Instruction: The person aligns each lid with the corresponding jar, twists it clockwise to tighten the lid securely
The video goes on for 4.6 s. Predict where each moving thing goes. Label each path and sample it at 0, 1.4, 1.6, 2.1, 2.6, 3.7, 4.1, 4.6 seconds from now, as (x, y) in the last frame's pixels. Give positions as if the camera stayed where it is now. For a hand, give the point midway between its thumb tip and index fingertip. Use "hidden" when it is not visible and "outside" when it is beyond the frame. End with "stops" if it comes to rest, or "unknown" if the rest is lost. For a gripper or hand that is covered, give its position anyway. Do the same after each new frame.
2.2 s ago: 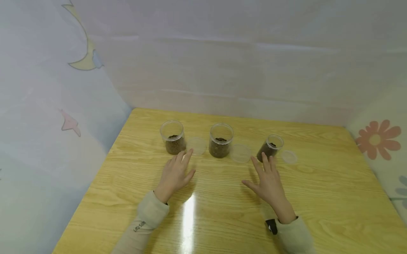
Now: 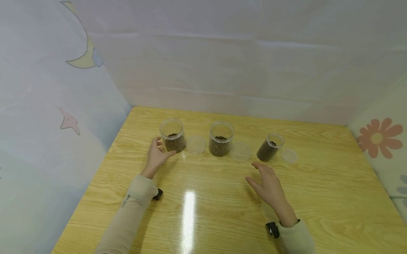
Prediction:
left hand: (171, 145) (174, 136) (175, 135) (177, 136) stops
right hand: (254, 172) (235, 173) (231, 173) (219, 174) (209, 169) (197, 160) (193, 158) (193, 155)

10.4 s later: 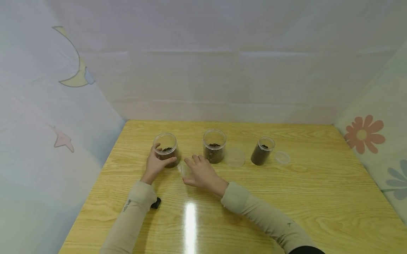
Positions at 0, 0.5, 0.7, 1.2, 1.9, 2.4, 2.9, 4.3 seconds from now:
wide clear jar with dark contents: (167, 150) (167, 152) (167, 153) (168, 154) (167, 156) (168, 157) (169, 159) (175, 163)
round translucent plastic lid: (189, 169) (191, 170) (192, 170) (195, 172) (197, 173) (198, 173) (199, 174) (208, 174)
right hand: (188, 170) (189, 171) (190, 172) (192, 173) (195, 173) (195, 173) (196, 174) (205, 173)

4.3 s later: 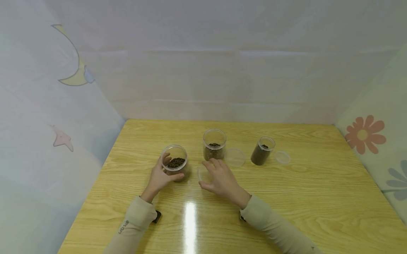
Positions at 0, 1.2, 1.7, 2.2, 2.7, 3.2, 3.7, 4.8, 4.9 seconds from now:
wide clear jar with dark contents: (175, 163) (182, 167) (184, 168) (187, 169) (190, 170) (193, 172) (196, 173) (202, 174) (202, 175)
round translucent plastic lid: (207, 174) (218, 177) (221, 177) (225, 175) (230, 175) (233, 176) (237, 177) (242, 177) (242, 177)
left hand: (179, 164) (186, 168) (188, 169) (191, 170) (194, 172) (196, 173) (199, 174) (206, 175) (207, 175)
right hand: (205, 173) (216, 174) (219, 175) (223, 174) (228, 174) (232, 175) (235, 176) (241, 176) (241, 176)

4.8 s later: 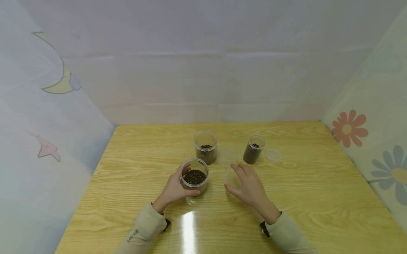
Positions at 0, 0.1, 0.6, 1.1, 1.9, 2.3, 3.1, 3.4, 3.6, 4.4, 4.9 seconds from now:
wide clear jar with dark contents: (195, 176) (195, 177) (199, 177) (201, 177) (206, 178) stops
round translucent plastic lid: (235, 176) (235, 177) (237, 177) (241, 175) (242, 175) (243, 174) (239, 171) (237, 171) (235, 171) (227, 171) (222, 171)
left hand: (199, 177) (200, 177) (203, 177) (205, 178) (211, 180) stops
right hand: (233, 176) (233, 176) (236, 176) (240, 175) (242, 175) (242, 172) (239, 174) (237, 174) (234, 174) (226, 173) (220, 173)

